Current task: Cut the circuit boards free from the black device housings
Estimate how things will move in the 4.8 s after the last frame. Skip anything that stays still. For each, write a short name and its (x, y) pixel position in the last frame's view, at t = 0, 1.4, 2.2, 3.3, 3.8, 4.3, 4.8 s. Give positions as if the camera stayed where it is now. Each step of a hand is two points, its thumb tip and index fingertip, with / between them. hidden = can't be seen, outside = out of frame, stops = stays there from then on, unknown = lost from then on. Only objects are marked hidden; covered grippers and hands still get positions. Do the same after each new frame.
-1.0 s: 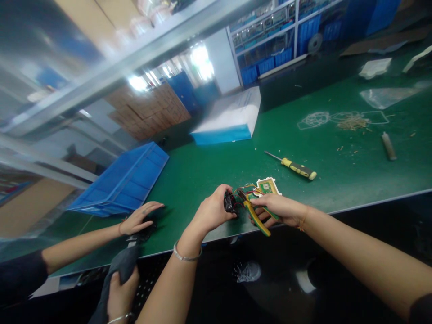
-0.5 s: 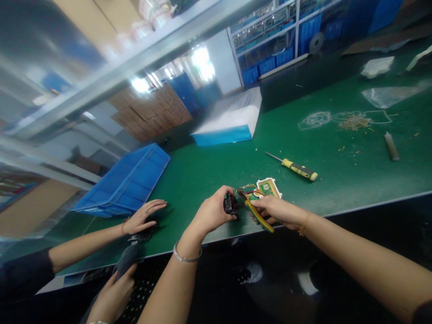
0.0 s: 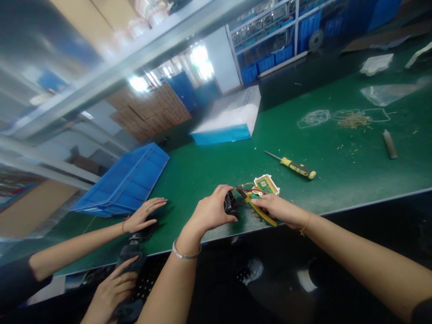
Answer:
yellow and green cutting pliers: (255, 205) (258, 205) (256, 201) (330, 165) (338, 169) stops
black device housing: (229, 202) (232, 201) (233, 201) (230, 200) (229, 200) (234, 197) (246, 200)
wired circuit board in white casing: (266, 186) (266, 186) (266, 186) (266, 186) (265, 193) (319, 192) (311, 199)
left hand: (238, 218)/(235, 190) (236, 210)/(239, 193) (202, 220)/(207, 204) (237, 215)/(233, 191) (237, 212)/(231, 192) (244, 210)/(232, 192) (256, 215)/(251, 193)
right hand: (251, 200)/(252, 212) (253, 203)/(253, 207) (250, 206)/(249, 206) (326, 167)/(333, 152) (262, 201)/(257, 181) (315, 197)/(312, 172) (286, 206)/(271, 191)

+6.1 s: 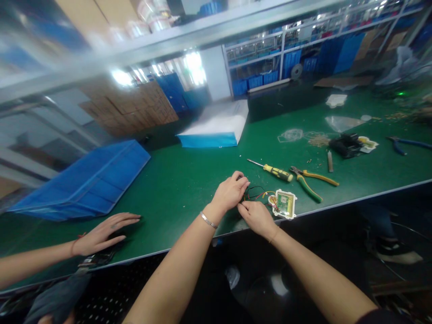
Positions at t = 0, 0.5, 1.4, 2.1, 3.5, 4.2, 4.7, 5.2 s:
black device housing: (242, 194) (240, 194) (238, 192) (240, 195) (233, 186) (209, 194) (219, 198) hidden
wired circuit board in white casing: (284, 204) (284, 204) (284, 204) (284, 204) (289, 214) (292, 209) (334, 203) outside
left hand: (248, 184)/(249, 184) (244, 183)/(247, 185) (241, 178)/(244, 182) (244, 180)/(243, 183) (235, 160)/(239, 177) (214, 171)/(218, 185) (225, 175)/(225, 188) unknown
right hand: (239, 204)/(244, 217) (240, 201)/(246, 213) (243, 189)/(249, 203) (243, 200)/(246, 211) (258, 203)/(261, 209) (282, 186)/(294, 206) (367, 168)/(374, 197) outside

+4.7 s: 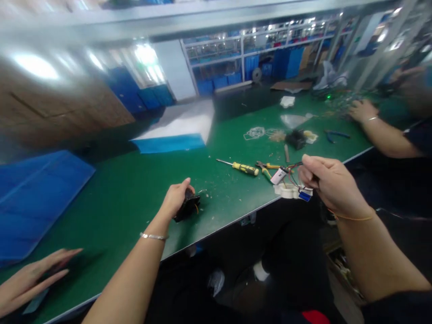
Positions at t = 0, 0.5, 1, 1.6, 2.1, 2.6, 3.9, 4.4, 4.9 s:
black device housing: (188, 205) hidden hidden (149, 193) (110, 227) stops
wired circuit board in white casing: (289, 190) (426, 265) hidden hidden hidden hidden hidden hidden hidden
black device housing: (296, 139) (296, 139) (296, 139) (296, 139) (296, 139) (293, 136) (228, 181) (205, 196) (189, 194)
wired circuit board in white casing: (311, 137) (311, 137) (311, 137) (311, 137) (311, 137) hidden (232, 201) (226, 198) (235, 188)
right hand: (304, 157)/(311, 180) outside (387, 206)/(380, 204) (244, 203)/(243, 198) (241, 198)/(237, 198) (297, 138)/(300, 131) (237, 181)/(240, 182) (224, 209)/(225, 186) (240, 196)/(228, 180)

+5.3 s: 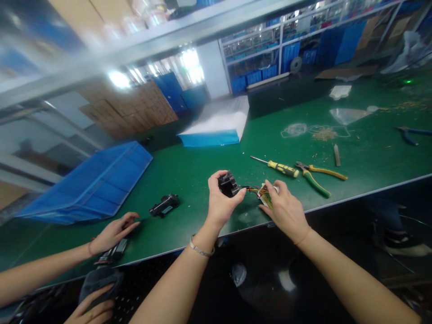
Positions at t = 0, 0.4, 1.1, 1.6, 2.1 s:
black device housing: (229, 184) (227, 180) (236, 184) (241, 184) (249, 201)
wired circuit board in white casing: (267, 193) (244, 204) (281, 216) (268, 241) (291, 180)
left hand: (243, 190)/(226, 173) (246, 194)/(225, 167) (251, 200)/(236, 171) (257, 202)/(240, 170) (259, 204)/(252, 184)
right hand: (262, 204)/(266, 181) (263, 199)/(252, 205) (289, 186)/(275, 199) (267, 229)/(245, 232) (292, 185)/(294, 178)

